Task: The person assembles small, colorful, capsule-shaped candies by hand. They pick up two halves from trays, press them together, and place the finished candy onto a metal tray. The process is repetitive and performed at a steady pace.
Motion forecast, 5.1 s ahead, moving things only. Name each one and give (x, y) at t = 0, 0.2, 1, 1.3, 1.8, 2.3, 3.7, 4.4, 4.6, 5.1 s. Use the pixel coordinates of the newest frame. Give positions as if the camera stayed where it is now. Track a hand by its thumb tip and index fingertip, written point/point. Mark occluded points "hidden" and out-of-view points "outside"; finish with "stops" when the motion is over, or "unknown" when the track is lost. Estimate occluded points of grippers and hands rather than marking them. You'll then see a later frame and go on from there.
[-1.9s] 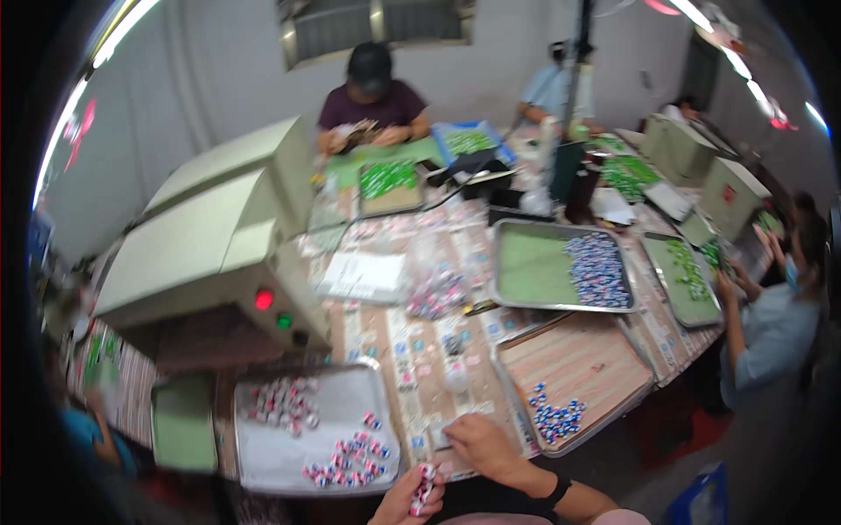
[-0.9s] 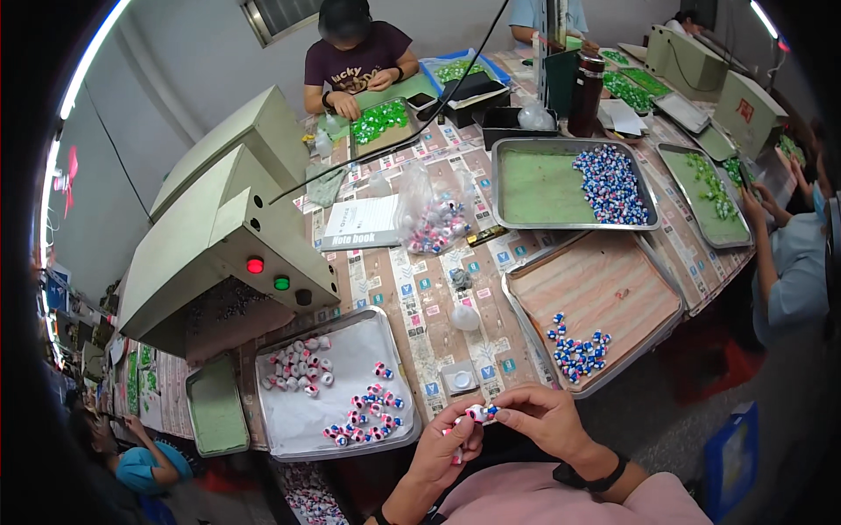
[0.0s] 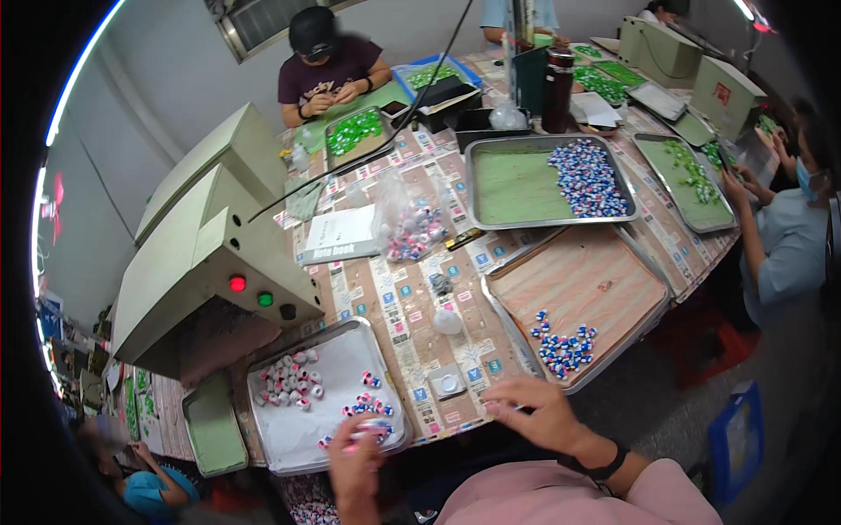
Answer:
small translucent glue bottle: (447, 320) (447, 320) (447, 320) (447, 320) (447, 320) (447, 320) (447, 320) (476, 341) (494, 380) (486, 394)
handful of white and pink candy halves: (351, 448) (271, 454) (369, 470) (428, 452) (429, 459) (428, 462) (310, 447) (330, 472) (370, 476) (412, 473)
white and pink candy half: (368, 429) (277, 438) (284, 443) stops
blue candy half: (382, 432) (283, 433) (290, 440) stops
white and pink candy half: hidden hidden (376, 441) (436, 422) (437, 426) (435, 426) (321, 428) hidden hidden hidden
blue candy half: hidden hidden (538, 328) (502, 373) (455, 382) (449, 384) (329, 426) hidden hidden hidden
left hand: (370, 432)/(367, 418) (283, 442)/(278, 434) (360, 441)/(370, 424) (427, 421)/(440, 407) (426, 430)/(439, 413) (428, 433)/(435, 416) (329, 432)/(318, 421) (308, 440)/(326, 451) (343, 440)/(363, 454) (397, 446)/(412, 446)
right hand: (498, 406)/(494, 394) (561, 339)/(557, 327) (546, 335)/(542, 322) (505, 381)/(499, 370) (463, 387)/(458, 377) (459, 391)/(452, 382) (460, 347)/(463, 305) (471, 352)/(474, 322) (484, 390)/(488, 357) (477, 403)/(488, 381)

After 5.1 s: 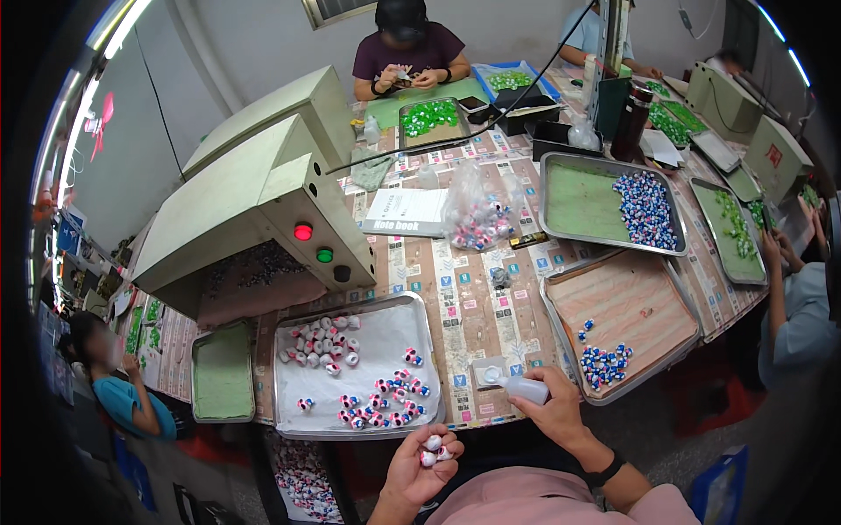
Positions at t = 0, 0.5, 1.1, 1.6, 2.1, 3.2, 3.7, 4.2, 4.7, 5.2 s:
small translucent glue bottle: (527, 390) (525, 389) (534, 384) (520, 354) (507, 325) stops
handful of white and pink candy halves: (434, 457) (432, 456) (434, 453) hidden hidden (461, 447) (456, 453) (461, 449) (463, 448) (466, 434)
white and pink candy half: (434, 442) (434, 440) (438, 437) (438, 436) (439, 434) (476, 419) (478, 422) (477, 426) (480, 424) (486, 428)
blue candy half: hidden hidden hidden hidden (578, 337) (539, 390) (508, 379) (496, 375) (494, 418) (495, 426)
left hand: (425, 427)/(441, 430) (428, 430)/(440, 430) (430, 430)/(441, 431) (423, 426)/(432, 432) (437, 433)/(452, 422) (465, 421)/(481, 410) (468, 427)/(480, 413) (468, 429)/(477, 413) (471, 429)/(475, 415) (479, 433)/(483, 419)
right hand: (513, 399)/(529, 378) (513, 397)/(524, 378) (515, 394)/(529, 374) (495, 335)/(503, 313) (563, 334)/(569, 313) (541, 393)/(534, 380) (513, 384)/(509, 372) (503, 379)/(497, 370) (500, 421)/(495, 408) (501, 431)/(495, 417)

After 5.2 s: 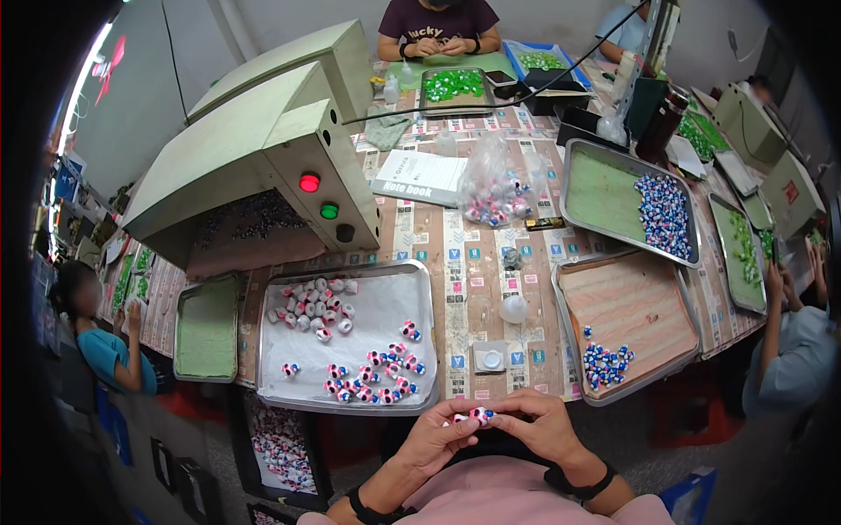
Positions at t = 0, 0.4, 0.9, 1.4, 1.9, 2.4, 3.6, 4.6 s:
white and pink candy half: (478, 416) (481, 423) (431, 397) (387, 371) (351, 346) hidden hidden hidden
blue candy half: hidden hidden hidden hidden hidden hidden (526, 377) (495, 359)
left hand: (471, 420)/(476, 406) (476, 428)/(484, 412) (467, 442)/(467, 436) (433, 406)/(434, 394) (363, 345)/(363, 337) (366, 363)/(367, 349) (464, 405)/(483, 398) (467, 408)/(475, 391)
right hand: (495, 421)/(490, 406) (493, 427)/(489, 411) (490, 457)/(485, 446) (504, 442)/(497, 416) (598, 374)/(598, 363) (576, 337)/(575, 326) (528, 386)/(524, 373) (503, 365)/(501, 355)

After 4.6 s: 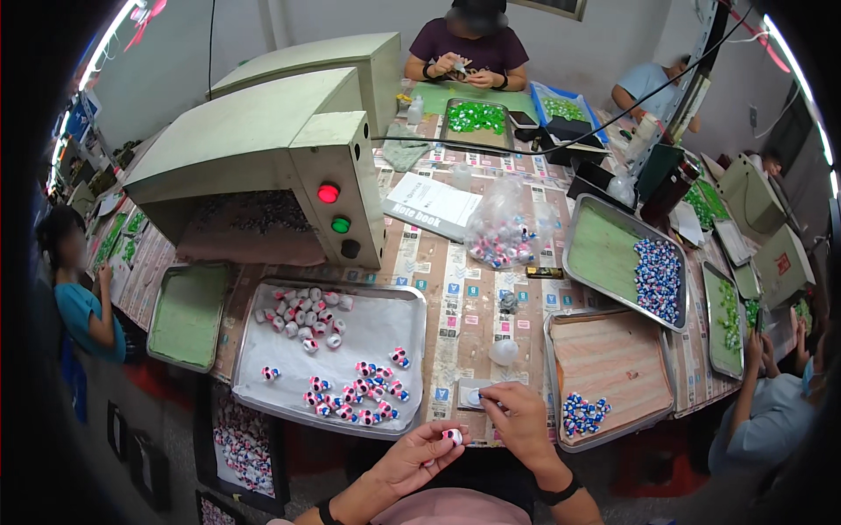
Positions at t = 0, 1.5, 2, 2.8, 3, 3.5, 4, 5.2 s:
handful of white and pink candy halves: hidden hidden (425, 452) (434, 478) (441, 475) (434, 472) hidden hidden
white and pink candy half: (452, 437) (466, 442) (458, 446) (472, 478) (477, 474) (474, 474) (480, 483) (398, 384)
blue candy half: (480, 395) (476, 442) (468, 449) (482, 483) (489, 479) (486, 478) (491, 488) (411, 385)
left hand: (446, 439)/(456, 423) (460, 447)/(466, 428) (456, 452)/(462, 435) (469, 485)/(483, 470) (477, 479)/(491, 467) (472, 484)/(483, 465) (476, 492)/(488, 476) (407, 394)/(413, 379)
right hand: (486, 402)/(486, 392) (480, 449)/(478, 435) (473, 455)/(472, 443) (481, 490)/(488, 478) (484, 487)/(493, 476) (486, 486)/(491, 471) (491, 493)/(498, 483) (495, 464)/(497, 450)

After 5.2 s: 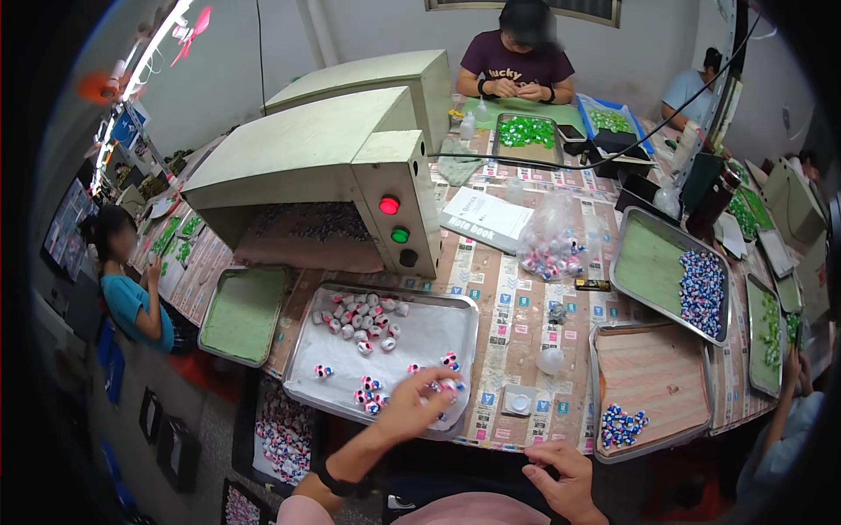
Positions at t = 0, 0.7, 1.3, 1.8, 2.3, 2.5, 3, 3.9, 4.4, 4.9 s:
handful of white and pink candy halves: hidden (388, 332) (364, 331) (350, 344) (334, 376) (382, 421) (475, 474) (463, 467) stops
white and pink candy half: (447, 386) (450, 361) stops
blue candy half: (459, 387) (454, 370) stops
white and pink candy half: hidden hidden hidden hidden (342, 352) (398, 399) (505, 461) (495, 440) stops
blue candy half: hidden hidden hidden hidden hidden hidden (617, 404) (530, 408) (525, 403) (510, 439)
left hand: (454, 396)/(461, 382) (403, 343)/(401, 321) (361, 317)/(370, 315) (364, 347)/(361, 339) (335, 345)/(345, 344) (380, 387)/(396, 388) (494, 450)/(508, 452) (487, 436)/(500, 432) (484, 437)/(498, 431) (490, 441)/(501, 433)
right hand: (530, 468)/(534, 454) (535, 472)/(534, 464) (528, 474)/(527, 464) (527, 472)/(527, 463) (621, 437)/(626, 428) (631, 423)/(635, 413) (616, 408)/(617, 397) (536, 417)/(537, 405) (529, 409)/(529, 399) (514, 447)/(517, 431)

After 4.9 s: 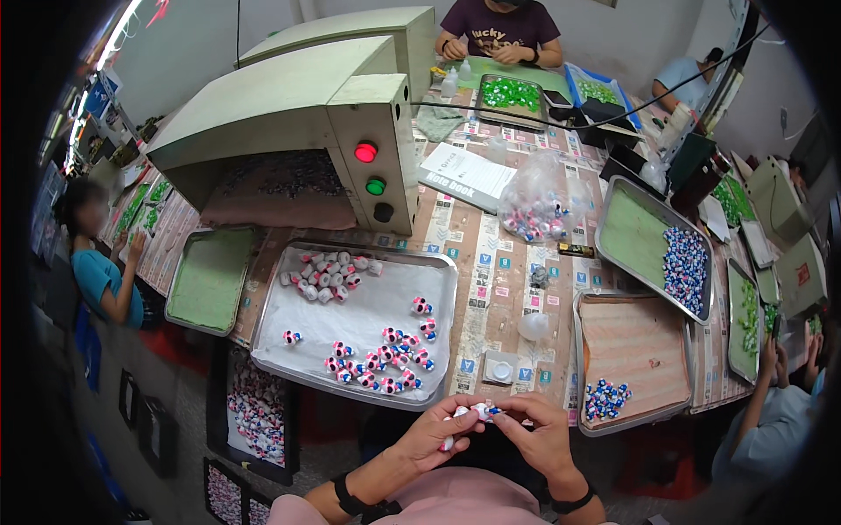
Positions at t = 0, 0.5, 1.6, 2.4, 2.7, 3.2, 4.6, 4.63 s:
handful of white and pink candy halves: (448, 440) (458, 420) (444, 433) (463, 437) (453, 440) (453, 437) (461, 423) (460, 422)
white and pink candy half: hidden hidden (467, 411) (488, 417) (482, 416) (479, 420) (486, 422) (486, 423)
blue candy half: hidden hidden (610, 392) (553, 405) (530, 399) (515, 375) (497, 423) (495, 423)
left hand: (471, 413)/(481, 404) (477, 420)/(483, 410) (463, 405)/(486, 398) (481, 411)/(498, 404) (474, 414)/(492, 403) (471, 417)/(486, 406) (481, 426)/(490, 413) (481, 427)/(489, 414)
right hand: (497, 419)/(499, 402) (495, 428)/(496, 412) (610, 397)/(612, 388) (555, 411)/(554, 396) (531, 407)/(529, 394) (519, 385)/(519, 370) (503, 429)/(502, 415) (503, 430)/(502, 416)

